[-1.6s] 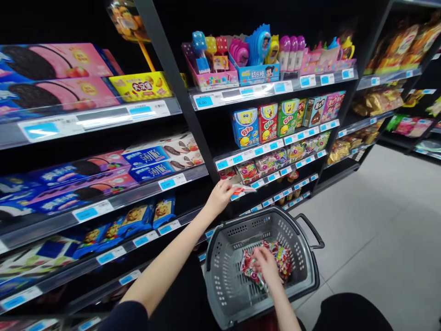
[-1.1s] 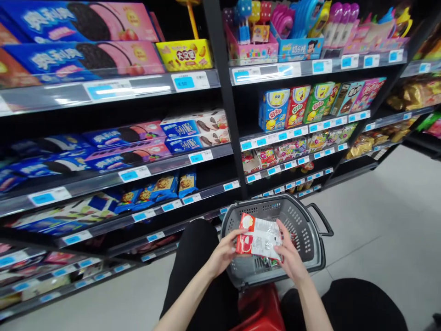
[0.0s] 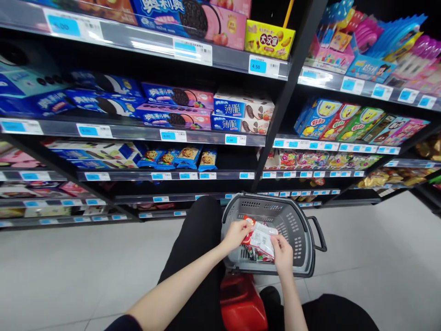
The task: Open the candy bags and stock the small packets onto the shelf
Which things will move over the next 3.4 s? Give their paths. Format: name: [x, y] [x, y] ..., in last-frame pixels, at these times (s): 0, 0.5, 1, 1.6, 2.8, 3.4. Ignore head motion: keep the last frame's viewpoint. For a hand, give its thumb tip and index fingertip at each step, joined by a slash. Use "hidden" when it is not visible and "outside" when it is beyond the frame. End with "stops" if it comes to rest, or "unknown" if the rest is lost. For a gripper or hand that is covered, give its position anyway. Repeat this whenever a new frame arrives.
red and white candy packet: [260, 236] [261, 239] [266, 234] [267, 229] [265, 233] [261, 231]
left hand: [253, 228]/[251, 233] [252, 227]/[253, 228] [254, 226]/[254, 234] [250, 220]/[257, 226] [253, 223]/[249, 232] [251, 226]/[250, 215]
right hand: [272, 237]/[269, 241] [279, 240]/[276, 239] [278, 236]/[277, 248] [281, 239]/[278, 237] [278, 238]/[280, 239] [274, 239]/[281, 230]

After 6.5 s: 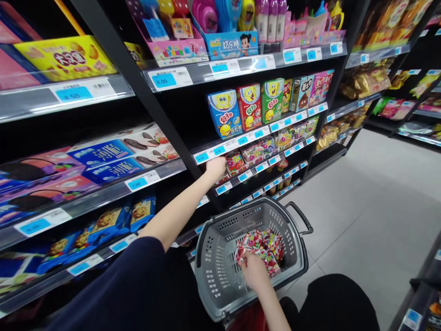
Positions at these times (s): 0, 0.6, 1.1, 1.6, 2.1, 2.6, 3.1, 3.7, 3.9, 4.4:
red and white candy packet: [223, 175] [229, 273] [217, 295] [218, 291] [218, 286] [218, 284] [223, 280] [221, 281] [221, 286] [224, 273]
left hand: [225, 166]/[224, 164] [216, 268]/[219, 268] [208, 308]/[212, 273] [209, 287]/[213, 278] [209, 286]/[214, 277] [208, 281]/[208, 282] [211, 277]/[206, 283] [214, 279]/[210, 285] [212, 285]/[210, 282] [203, 287]/[213, 269]
right hand: [243, 262]/[241, 260] [252, 251]/[245, 235] [234, 299]/[237, 257] [233, 309]/[235, 263] [234, 287]/[231, 273] [230, 290]/[230, 282] [238, 275]/[242, 281] [232, 277]/[239, 285] [235, 280]/[242, 279] [240, 280]/[241, 265]

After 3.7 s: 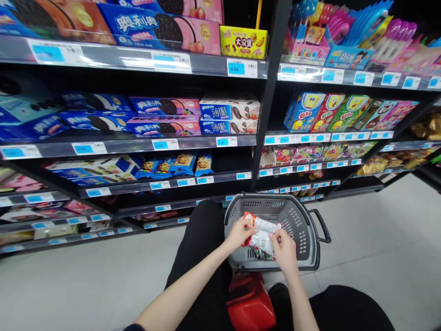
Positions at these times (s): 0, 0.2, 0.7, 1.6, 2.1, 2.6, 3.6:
left hand: [256, 230]/[252, 233] [256, 233]/[253, 231] [250, 231]/[256, 223] [254, 228]/[250, 237] [253, 230]/[254, 220] [254, 228]/[252, 222] [251, 229]/[249, 213]
right hand: [272, 234]/[274, 243] [272, 238]/[277, 240] [280, 238]/[279, 230] [282, 237]/[283, 245] [278, 240]/[280, 237] [278, 239]/[281, 239] [277, 237]/[284, 227]

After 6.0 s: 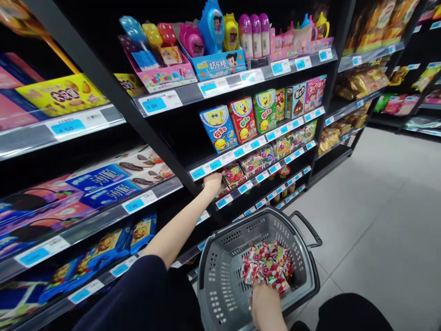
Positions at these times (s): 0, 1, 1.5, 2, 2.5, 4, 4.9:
red and white candy packet: [222, 188] [219, 298] [222, 311] [225, 308] [224, 309] [219, 300] [225, 299]
left hand: [223, 176]/[221, 175] [198, 307]/[209, 275] [212, 325]/[218, 291] [214, 305]/[218, 302] [214, 304]/[218, 299] [211, 314]/[213, 278] [211, 298]/[213, 295]
right hand: [254, 298]/[254, 285] [236, 300]/[240, 271] [236, 325]/[239, 301] [241, 308]/[242, 302] [242, 311]/[241, 305] [236, 315]/[241, 285] [248, 291]/[250, 290]

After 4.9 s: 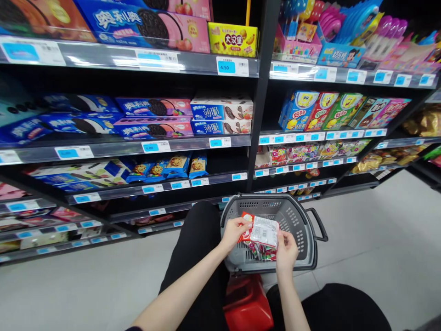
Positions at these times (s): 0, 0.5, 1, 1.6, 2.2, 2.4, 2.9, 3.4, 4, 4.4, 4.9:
red and white candy packet: [260, 231] [261, 233] [264, 237] [260, 234] [262, 240] [260, 240] [262, 243] [261, 235] [259, 233] [261, 232] [262, 235]
left hand: [252, 225]/[251, 225] [256, 233]/[256, 230] [259, 231]/[256, 231] [252, 227]/[248, 209] [252, 232]/[256, 229] [255, 236]/[258, 230] [253, 233]/[255, 233] [248, 236]/[249, 237] [246, 231]/[247, 218] [249, 228]/[247, 227] [245, 230]/[247, 230]
right hand: [280, 232]/[278, 234] [278, 237]/[278, 237] [280, 236]/[283, 245] [279, 237]/[278, 233] [285, 239]/[284, 243] [275, 242]/[272, 234] [279, 241]/[275, 250] [276, 242]/[272, 241] [272, 241]/[275, 234] [276, 238]/[276, 240] [279, 241]/[276, 239]

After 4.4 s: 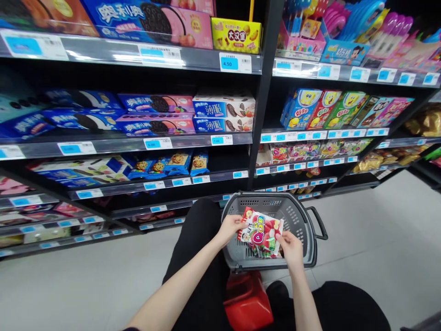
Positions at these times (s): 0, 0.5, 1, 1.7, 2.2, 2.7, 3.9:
left hand: [249, 224]/[247, 224] [246, 226]/[247, 226] [246, 225]/[249, 221] [249, 227]/[249, 229] [242, 216]/[248, 221] [250, 227]/[248, 212] [244, 222]/[248, 220]

